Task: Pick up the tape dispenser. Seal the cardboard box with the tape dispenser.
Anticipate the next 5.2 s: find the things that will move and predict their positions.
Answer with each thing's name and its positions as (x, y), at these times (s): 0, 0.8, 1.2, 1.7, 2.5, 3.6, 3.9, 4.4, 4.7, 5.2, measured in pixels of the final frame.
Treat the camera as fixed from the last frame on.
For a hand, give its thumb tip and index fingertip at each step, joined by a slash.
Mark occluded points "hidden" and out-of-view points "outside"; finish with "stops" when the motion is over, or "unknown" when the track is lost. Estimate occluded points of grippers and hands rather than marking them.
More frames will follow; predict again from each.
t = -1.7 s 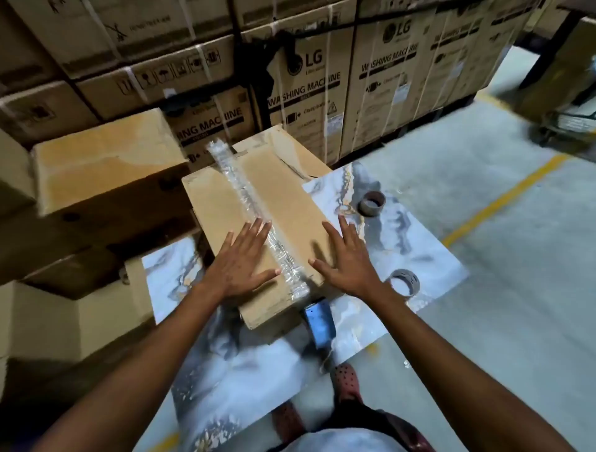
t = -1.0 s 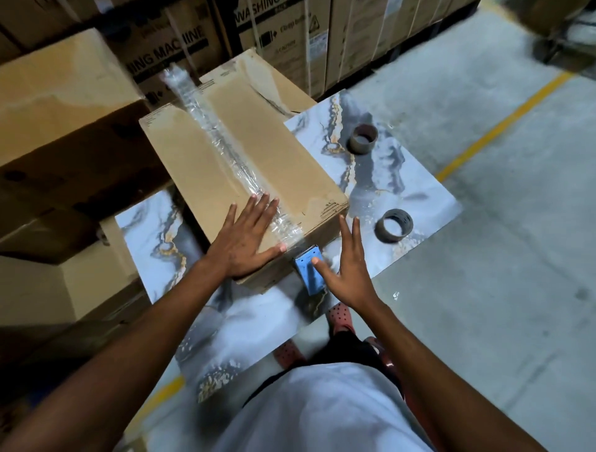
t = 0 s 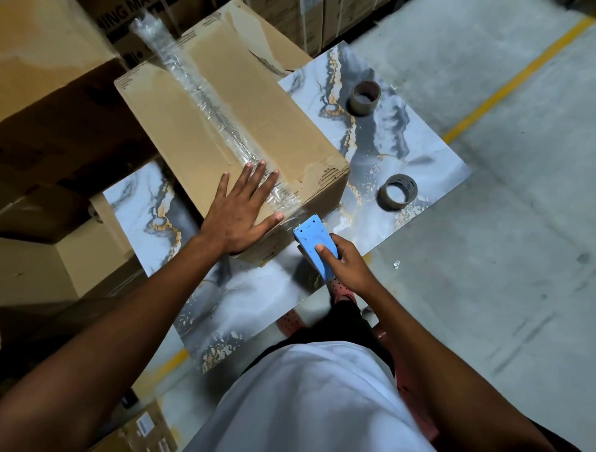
blue tape dispenser with tape roll: (316, 248) (319, 249) (322, 243) (324, 241) (320, 251) (329, 246) (327, 243) (330, 269) (337, 260) (366, 226)
left hand: (280, 212)/(273, 169) (283, 203)/(271, 163) (283, 203)/(272, 162) (282, 203)/(271, 162) (283, 203)/(273, 162) (283, 203)/(273, 162) (284, 203)/(274, 163) (283, 202)/(273, 163) (291, 217)/(281, 180) (298, 215)/(280, 179)
right hand: (316, 243)/(313, 241) (317, 234)/(327, 249) (317, 226)/(333, 242) (316, 220)/(332, 229) (325, 239)/(336, 262) (319, 223)/(338, 235) (318, 220)/(333, 229) (336, 252)/(342, 275) (338, 243)/(342, 269) (354, 235)/(368, 230)

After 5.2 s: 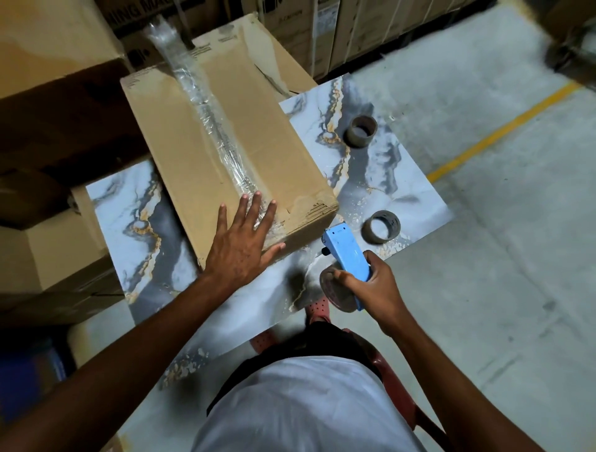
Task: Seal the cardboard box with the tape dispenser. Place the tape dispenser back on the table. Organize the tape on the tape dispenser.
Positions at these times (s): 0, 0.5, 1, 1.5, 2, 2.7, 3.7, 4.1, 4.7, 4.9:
blue tape dispenser with tape roll: (345, 267) (327, 177) (267, 158) (255, 160) (251, 168) (245, 181) (246, 195) (249, 191) (257, 192) (255, 192)
left hand: (281, 243)/(268, 204) (259, 211)/(245, 178) (215, 171)/(199, 141) (234, 149)/(220, 120) (232, 160)/(222, 141) (247, 146)/(217, 157) (223, 152)/(215, 152) (229, 147)/(223, 148) (222, 160)/(220, 164) (220, 158)/(218, 161)
right hand: (332, 272)/(347, 268) (327, 176)/(320, 172) (269, 139)/(266, 155) (269, 142)/(242, 163) (265, 151)/(240, 170) (257, 161)/(235, 176) (256, 178)/(251, 180) (239, 161)/(240, 157) (242, 161)/(246, 159) (241, 171)/(241, 159)

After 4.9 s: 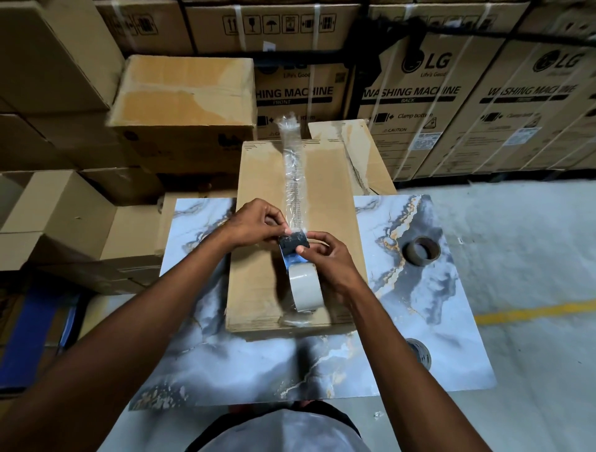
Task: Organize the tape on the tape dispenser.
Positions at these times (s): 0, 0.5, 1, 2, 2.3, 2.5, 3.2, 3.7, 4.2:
blue tape dispenser with tape roll: (302, 273) (306, 268) (307, 268) (310, 258) (310, 259) (314, 261) stops
left hand: (287, 233)/(284, 234) (293, 223)/(290, 226) (291, 230)/(288, 231) (296, 215)/(288, 216) (307, 247)/(308, 243) (312, 252)/(308, 245) (320, 265)/(313, 246) (311, 249)/(310, 247) (300, 217)/(296, 223)
right hand: (299, 252)/(303, 241) (307, 240)/(308, 231) (308, 240)/(311, 233) (315, 217)/(317, 222) (315, 216)/(318, 223) (314, 217)/(317, 226) (313, 216)/(316, 222) (314, 212)/(319, 219) (308, 209)/(319, 219)

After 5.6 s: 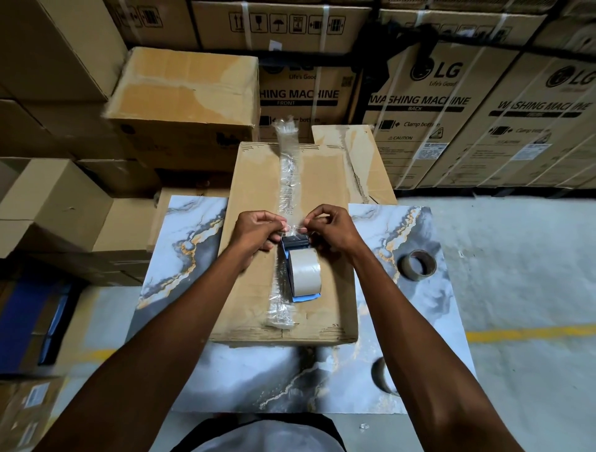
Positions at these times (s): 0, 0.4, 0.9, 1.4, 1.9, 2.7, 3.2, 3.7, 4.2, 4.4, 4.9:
left hand: (284, 226)/(284, 224) (281, 222)/(281, 222) (281, 222)/(281, 221) (279, 221)/(279, 221) (286, 224)/(285, 217) (276, 225)/(281, 224) (278, 220)/(282, 219) (278, 222)/(281, 221) (276, 217)/(277, 218) (273, 216)/(273, 217) (278, 221)/(278, 216)
right hand: (306, 222)/(310, 223) (305, 219)/(309, 221) (305, 217)/(305, 219) (304, 218)/(304, 218) (304, 219)/(301, 216) (306, 219)/(300, 221) (294, 219)/(293, 216) (298, 218)/(297, 217) (294, 217)/(294, 216) (297, 215)/(294, 213) (294, 219)/(292, 214)

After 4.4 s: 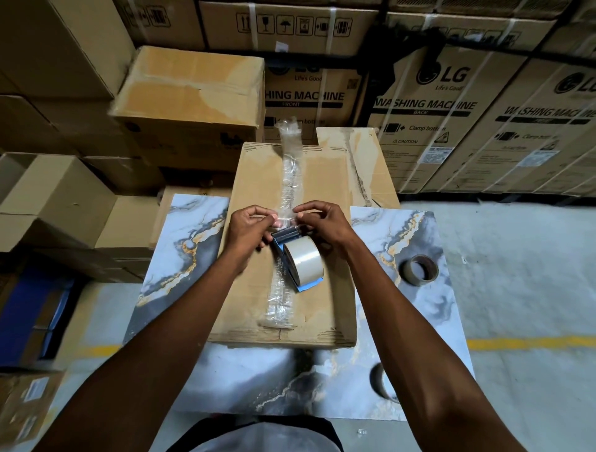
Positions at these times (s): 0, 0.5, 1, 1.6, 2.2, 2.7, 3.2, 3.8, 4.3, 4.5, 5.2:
right hand: (299, 216)/(296, 215) (295, 221)/(293, 216) (296, 220)/(294, 216) (295, 219)/(292, 216) (291, 219)/(292, 216) (291, 216)/(290, 213) (295, 220)/(290, 217) (289, 216)/(289, 216) (287, 218)/(287, 217) (289, 211)/(289, 218) (290, 223)/(290, 218)

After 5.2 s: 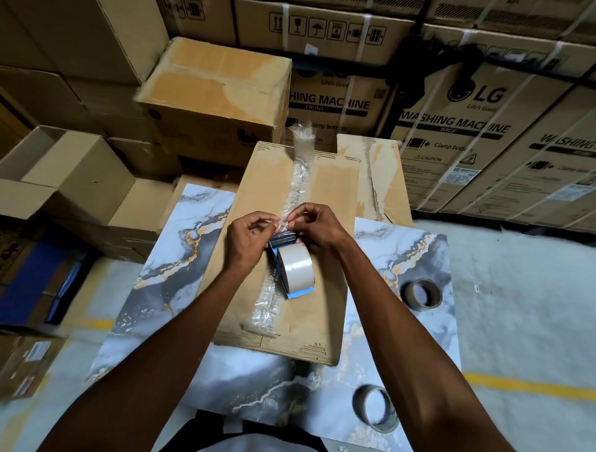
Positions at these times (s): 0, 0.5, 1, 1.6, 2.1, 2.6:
blue tape dispenser with tape roll: (293, 266) (293, 265) (294, 265) (296, 263) (292, 263) (375, 259)
left hand: (273, 226)/(277, 221) (278, 222)/(279, 220) (274, 224)/(276, 222) (289, 219)/(287, 219) (287, 227)/(291, 216) (331, 238)/(330, 209)
right hand: (290, 228)/(290, 223) (289, 224)/(292, 220) (290, 227)/(290, 223) (314, 226)/(311, 227) (299, 250)/(313, 244) (392, 262)/(404, 258)

